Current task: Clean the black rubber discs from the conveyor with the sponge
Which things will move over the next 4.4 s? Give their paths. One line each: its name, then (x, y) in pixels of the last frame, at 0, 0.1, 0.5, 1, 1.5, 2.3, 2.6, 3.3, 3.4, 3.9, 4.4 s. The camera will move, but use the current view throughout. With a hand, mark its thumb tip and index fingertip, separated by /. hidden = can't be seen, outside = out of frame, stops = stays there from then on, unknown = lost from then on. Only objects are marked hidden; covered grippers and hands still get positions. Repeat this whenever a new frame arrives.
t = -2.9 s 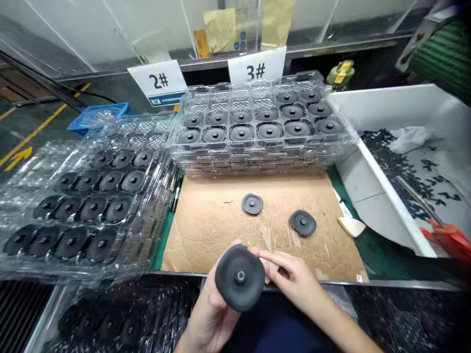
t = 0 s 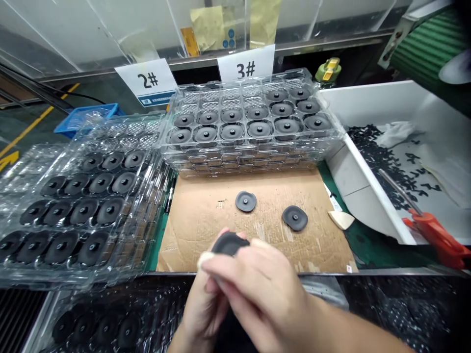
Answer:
black rubber disc: (230, 251) (226, 264) (234, 274) (237, 269) (243, 268) (296, 271) (308, 291) (332, 301) (334, 292) (354, 295) (418, 336)
cream wedge sponge: (206, 261) (238, 280) (242, 220) hidden hidden hidden (256, 238) stops
left hand: (223, 264)/(228, 235) (225, 274)/(226, 237) (214, 282)/(238, 245) (213, 278)/(237, 240) (216, 267)/(249, 246) (300, 299)/(265, 234) (326, 335)/(273, 224) outside/(311, 231) (351, 346)/(312, 233) (355, 324)/(328, 241) outside/(402, 275)
right hand: (236, 284)/(213, 262) (252, 286)/(228, 275) (257, 225)/(237, 219) (259, 269)/(250, 261) (260, 256)/(251, 232) (324, 273)/(322, 253) (329, 308)/(313, 284) (351, 326)/(338, 314) (352, 318)/(344, 314) (405, 337)/(391, 314) outside/(443, 333)

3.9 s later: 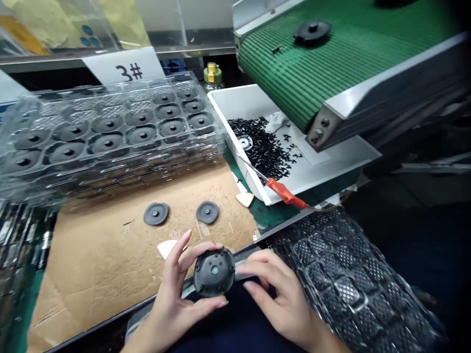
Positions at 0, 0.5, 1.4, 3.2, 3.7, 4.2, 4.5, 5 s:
black rubber disc: (214, 272) (246, 283) (228, 286) hidden hidden hidden hidden hidden
black rubber disc: (313, 32) (313, 32) (313, 32) (313, 32) outside (157, 282) (161, 296) (90, 294)
cream wedge sponge: (168, 249) (168, 249) (168, 249) (168, 249) (168, 249) (168, 249) (168, 249) (141, 269)
left hand: (220, 296)/(189, 234) (250, 313)/(227, 241) (239, 326)/(217, 235) unknown
right hand: (252, 285)/(238, 273) (268, 305)/(260, 271) (244, 302)/(239, 289) outside (236, 31)/outside unknown

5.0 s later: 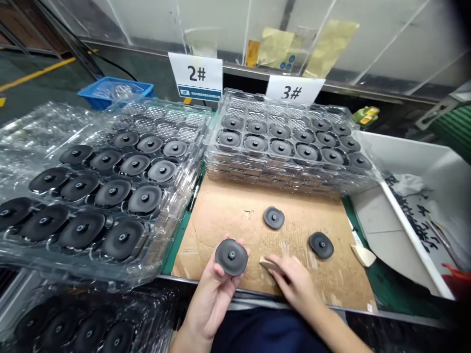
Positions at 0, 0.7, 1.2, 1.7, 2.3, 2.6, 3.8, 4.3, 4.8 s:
black rubber disc: (231, 257) (274, 286) (324, 312) (304, 300) (283, 288) (273, 285) (298, 291) (284, 301) (284, 306)
cream wedge sponge: (266, 262) (311, 321) (354, 278) (333, 260) (321, 310) (287, 284) (333, 273) (304, 280) (308, 287)
left hand: (218, 261)/(225, 237) (304, 303)/(284, 257) (361, 327)/(326, 269) unknown
right hand: (275, 267)/(267, 257) (329, 321)/(307, 298) (414, 338)/(375, 311) (365, 283)/(340, 269) (363, 309)/(345, 287) (328, 288)/(309, 275) (374, 303)/(343, 283) (313, 274)/(298, 260) (333, 299)/(303, 293)

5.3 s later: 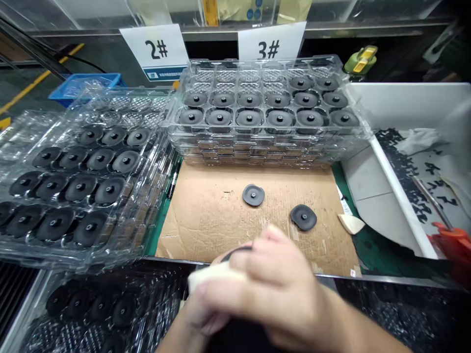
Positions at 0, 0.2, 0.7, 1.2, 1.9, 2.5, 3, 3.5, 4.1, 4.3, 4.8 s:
black rubber disc: (237, 257) (229, 265) (245, 255) (252, 250) (250, 275) (254, 280) (241, 263) (233, 255) (230, 260) (240, 245) (240, 267)
cream wedge sponge: (210, 277) (272, 226) (290, 235) (244, 267) (268, 256) (248, 250) (251, 234) (268, 234) (253, 272) (231, 258) (263, 215)
left hand: (222, 271)/(237, 247) (213, 274)/(236, 238) (224, 264)/(242, 232) (243, 275)/(249, 234) (222, 286)/(251, 245) (236, 285)/(258, 255) (223, 270)/(245, 239) (218, 271)/(231, 233) (217, 281)/(230, 232) (231, 269)/(243, 238) (218, 272)/(245, 236)
right hand: (247, 283)/(218, 277) (281, 231)/(266, 220) (289, 245)/(280, 224) (273, 288)/(248, 267) (279, 253)/(266, 242) (270, 268)/(241, 259) (270, 239)/(246, 235) (268, 247)/(256, 224) (265, 278)/(241, 261) (263, 274)/(231, 265) (273, 227)/(257, 216)

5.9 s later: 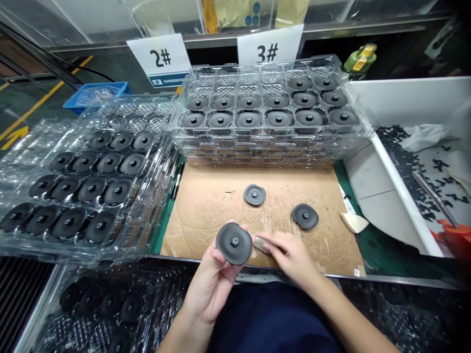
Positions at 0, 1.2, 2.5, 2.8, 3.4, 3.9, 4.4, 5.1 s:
black rubber disc: (234, 243) (242, 267) (239, 260) (229, 252) (233, 250) (243, 251) (248, 257) (255, 265)
cream wedge sponge: (261, 244) (257, 217) (210, 257) (263, 225) (264, 245) (243, 263) (250, 251) (244, 240)
left hand: (219, 247)/(230, 222) (220, 277)/(244, 236) (237, 263)/(241, 231) (212, 261)/(227, 228) (214, 256)/(229, 227) (243, 257)/(243, 228) unknown
right hand: (270, 239)/(259, 231) (269, 223)/(250, 214) (243, 263)/(213, 261) (273, 227)/(262, 217) (271, 242)/(260, 233) (249, 270)/(227, 249) (267, 260)/(237, 253) (275, 256)/(245, 245)

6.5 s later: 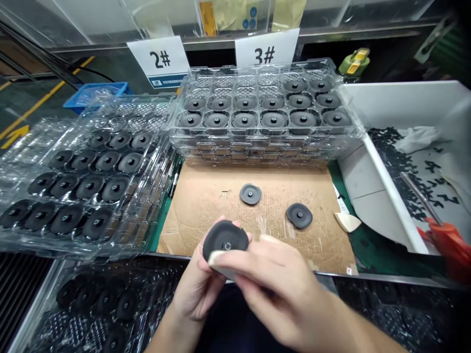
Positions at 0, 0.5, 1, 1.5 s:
black rubber disc: (226, 247) (215, 245) (189, 206) (201, 198)
cream wedge sponge: (220, 263) (194, 213) (194, 185) (190, 178)
left hand: (220, 248)/(225, 221) (212, 238)/(227, 223) (172, 203)/(198, 192) (215, 221)/(166, 175)
right hand: (239, 272)/(215, 259) (221, 229)/(200, 228) (210, 192)/(205, 183) (227, 194)/(225, 185)

